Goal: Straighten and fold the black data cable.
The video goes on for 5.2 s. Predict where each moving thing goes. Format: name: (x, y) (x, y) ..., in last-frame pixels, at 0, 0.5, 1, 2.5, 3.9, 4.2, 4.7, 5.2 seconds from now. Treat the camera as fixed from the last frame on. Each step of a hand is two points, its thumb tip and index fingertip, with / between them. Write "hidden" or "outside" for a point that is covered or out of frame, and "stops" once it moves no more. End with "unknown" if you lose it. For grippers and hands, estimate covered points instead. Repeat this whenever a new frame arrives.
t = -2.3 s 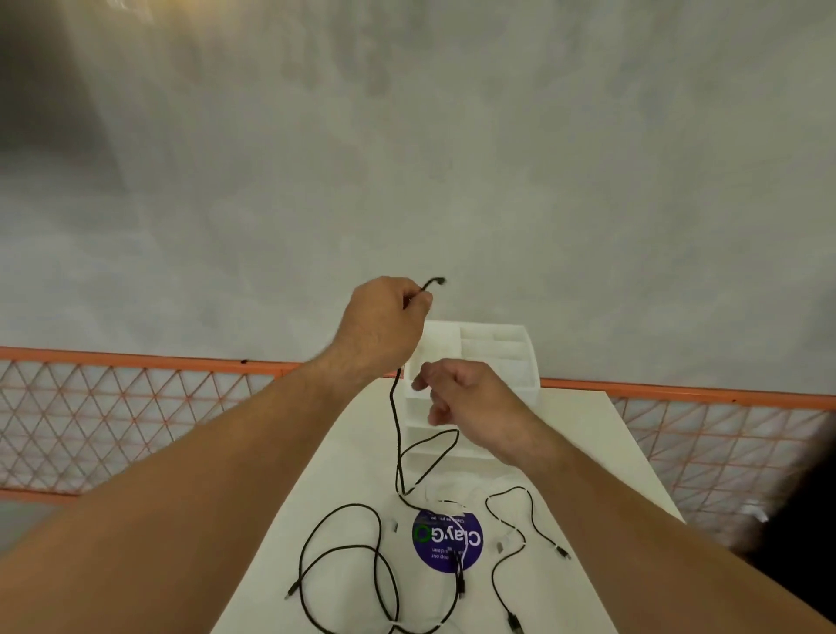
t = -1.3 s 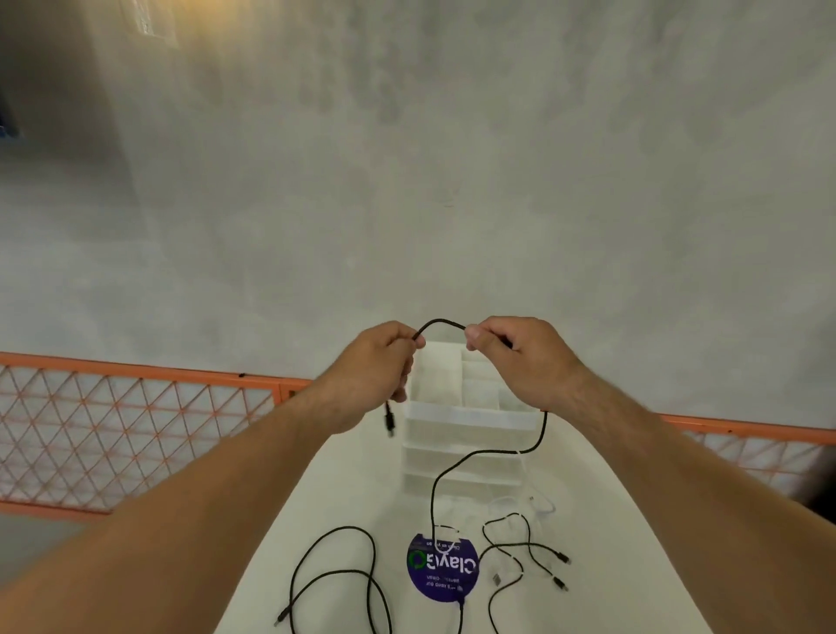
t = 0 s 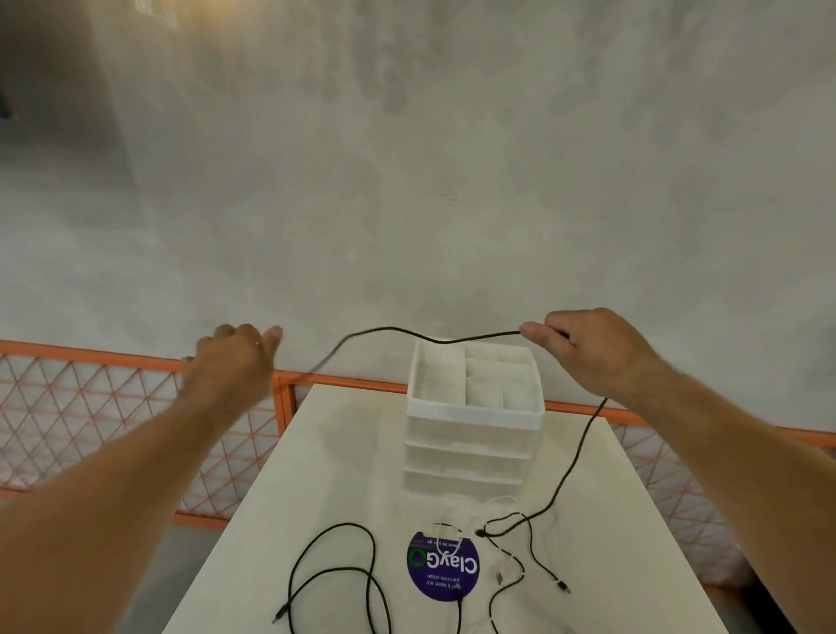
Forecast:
long black data cable: (522, 333) (448, 350) (434, 345) (367, 461) (349, 466) (347, 455) (404, 326) (384, 317)
left hand: (273, 323)/(254, 347) (442, 324)/(420, 371) (391, 313)/(365, 350) (445, 317)/(415, 360) (449, 327)/(420, 347) (446, 336)/(426, 352) (397, 317)/(386, 334) (375, 313)/(365, 332)
right hand: (524, 323)/(567, 354) (449, 329)/(475, 366) (487, 315)/(516, 358) (478, 320)/(512, 363) (490, 327)/(495, 353) (507, 336)/(509, 353) (590, 328)/(588, 339) (645, 349)/(641, 344)

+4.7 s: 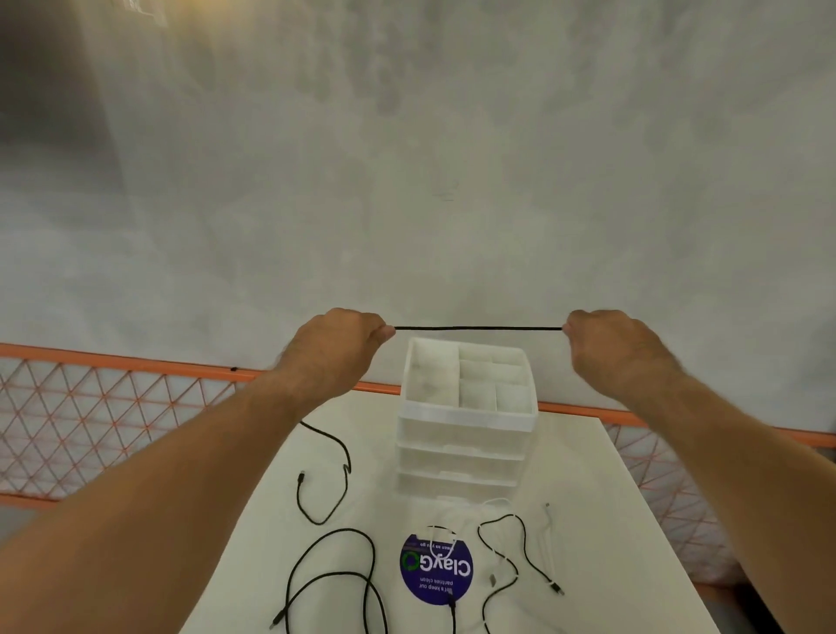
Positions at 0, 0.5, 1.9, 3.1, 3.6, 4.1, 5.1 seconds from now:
long black data cable: (396, 328) (375, 319) (568, 335) (470, 439) (574, 437) (604, 423) (513, 372)
left hand: (389, 320)/(377, 337) (366, 315)/(356, 335) (339, 319)/(332, 333) (409, 329)/(398, 346) (392, 321)/(357, 356) (405, 314)/(351, 347) (351, 365)/(328, 373)
right hand: (582, 330)/(580, 341) (637, 351)/(633, 346) (589, 330)/(608, 336) (442, 341)/(447, 361) (490, 324)/(509, 338) (510, 306)/(532, 317) (516, 370)/(557, 383)

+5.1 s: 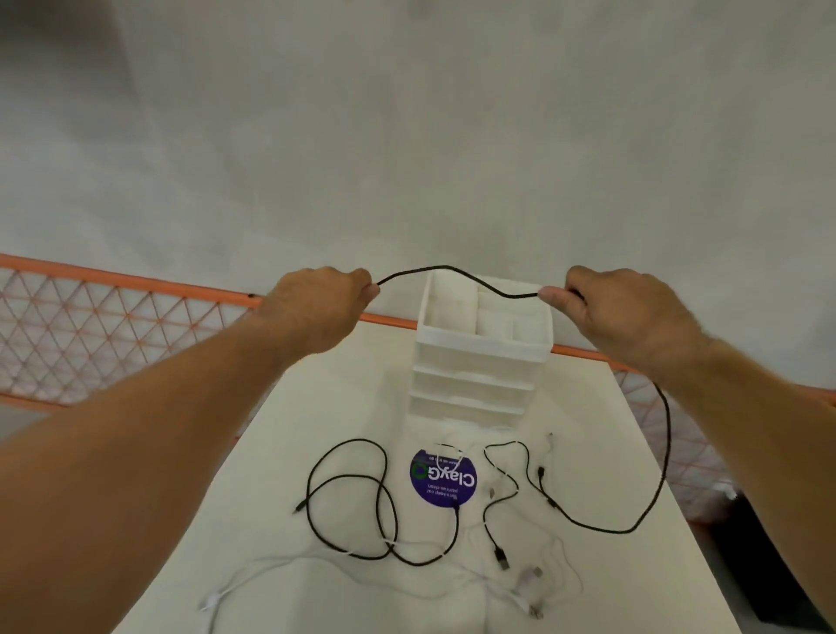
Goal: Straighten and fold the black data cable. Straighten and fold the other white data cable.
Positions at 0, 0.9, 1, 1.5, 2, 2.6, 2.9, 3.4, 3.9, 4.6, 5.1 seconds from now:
long black data cable: (538, 295) (430, 526) (421, 538) (421, 565) (489, 536) stops
white data cable: (491, 433) (491, 433) (491, 433) (491, 433) (491, 433) (491, 433) (491, 433) (491, 435) (502, 394) (516, 348) (484, 302)
left hand: (378, 276)/(354, 285) (286, 530)/(276, 541) (275, 543)/(266, 553) (269, 561)/(265, 562) (364, 490)/(356, 492) (455, 454)/(442, 458) (467, 463)/(452, 464) (491, 427)/(483, 435) (492, 386)/(477, 405) (491, 329)/(462, 355) (481, 284)/(464, 312)
right hand: (545, 287)/(583, 305) (442, 499)/(459, 506) (433, 517)/(451, 527) (429, 548)/(442, 544) (481, 517)/(486, 521) (515, 470)/(512, 462) (501, 460)/(496, 452) (502, 438)/(500, 408) (530, 380)/(530, 389) (563, 340)/(603, 303) (506, 301)/(489, 288)

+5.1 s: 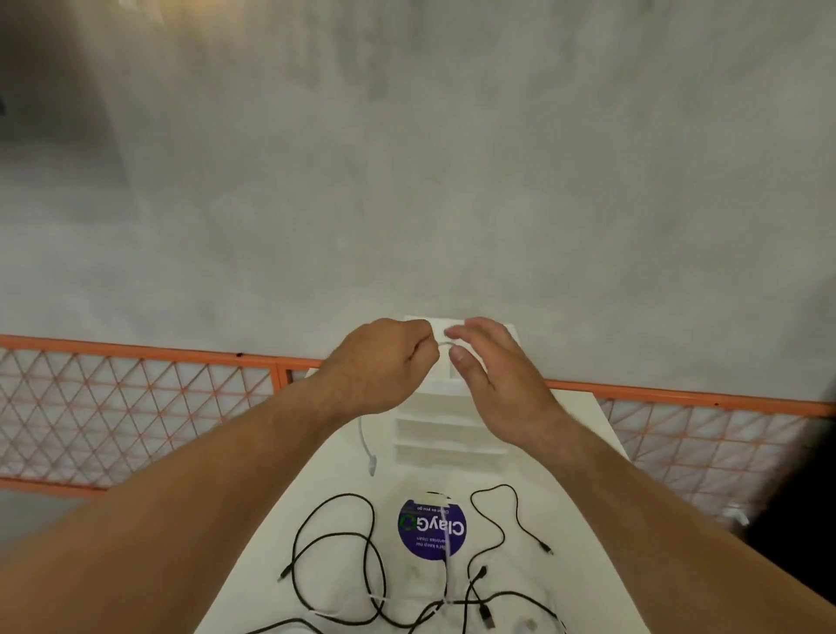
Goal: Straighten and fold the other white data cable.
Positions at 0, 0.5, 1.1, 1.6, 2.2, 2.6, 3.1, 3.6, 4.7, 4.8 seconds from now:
white data cable: (448, 346) (441, 328) (499, 321) (547, 394) (538, 345) (544, 352) (506, 308) (484, 306) (484, 290) (463, 290)
left hand: (429, 334)/(418, 360) (412, 311)/(399, 328) (390, 291)/(379, 310) (425, 282)/(414, 304) (358, 279)/(356, 298) (406, 281)/(427, 277) (438, 263)/(405, 307) (392, 282)/(414, 292) (372, 264)/(360, 310) (399, 255)/(414, 299)
right hand: (455, 348)/(441, 336) (452, 320)/(462, 339) (517, 313)/(526, 335) (475, 297)/(473, 326) (490, 295)/(506, 323) (475, 277)/(492, 300) (487, 285)/(520, 316) (460, 285)/(492, 314) (485, 278)/(504, 307) (460, 277)/(479, 302)

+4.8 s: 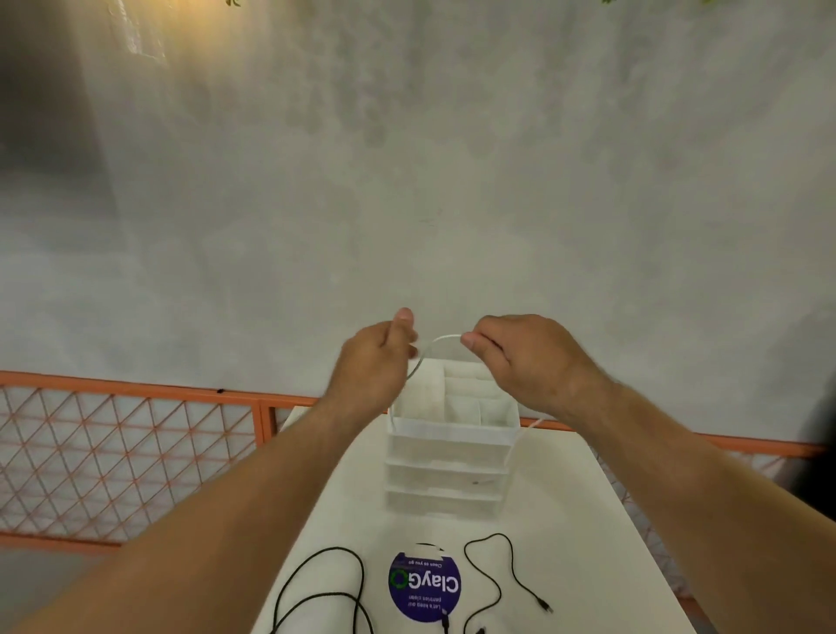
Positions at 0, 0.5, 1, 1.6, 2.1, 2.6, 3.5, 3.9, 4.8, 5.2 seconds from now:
white data cable: (461, 336) (471, 336) (466, 348) (384, 408) (368, 384) (427, 398) (407, 380) (439, 392) (426, 455) (419, 431)
left hand: (405, 306)/(418, 349) (420, 292)/(387, 337) (385, 338)/(375, 373) (454, 329)/(418, 367) (421, 340)/(379, 372) (415, 402)/(376, 437) (389, 386)/(349, 426) (346, 399)/(301, 434) (398, 469)/(364, 513) (340, 456)/(301, 502)
right hand: (465, 330)/(483, 354) (513, 332)/(530, 359) (507, 337)/(524, 362) (492, 349)/(514, 379) (523, 348)/(536, 375) (613, 435)/(618, 448) (411, 414)/(403, 428) (505, 397)/(505, 413) (393, 511)/(390, 479) (402, 469)/(416, 498)

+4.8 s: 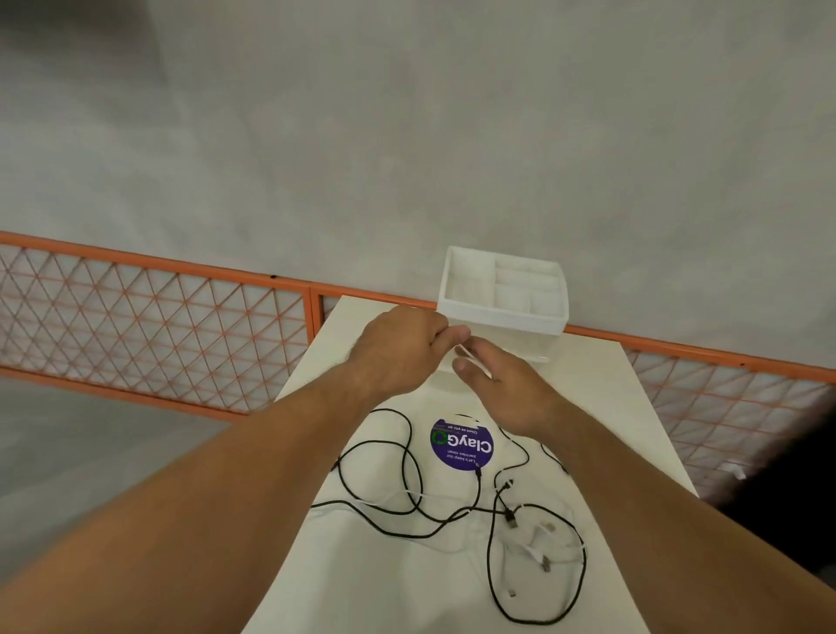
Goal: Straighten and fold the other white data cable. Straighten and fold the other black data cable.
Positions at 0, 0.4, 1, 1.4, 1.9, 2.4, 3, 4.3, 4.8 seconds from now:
white data cable: (464, 350) (458, 328) (479, 347) (476, 443) (465, 517) (478, 505) (478, 505) (478, 505) hidden
short thin black data cable: (513, 441) (513, 441) (513, 441) (513, 441) (513, 441) (513, 441) (513, 441) (521, 430) (599, 367)
left hand: (463, 322)/(432, 354) (410, 305)/(374, 342) (367, 329)/(326, 360) (335, 429)/(297, 459) (309, 523)/(289, 530) (328, 486)/(319, 489) (463, 422)/(457, 424) (573, 357)/(567, 367) (544, 267)/(549, 260)
right hand: (455, 359)/(450, 337) (469, 320)/(478, 350) (520, 339)/(534, 367) (523, 422)/(560, 448) (506, 495)/(510, 502) (478, 506)/(487, 468) (554, 456)/(551, 451) (587, 377)/(586, 359) (579, 286)/(567, 304)

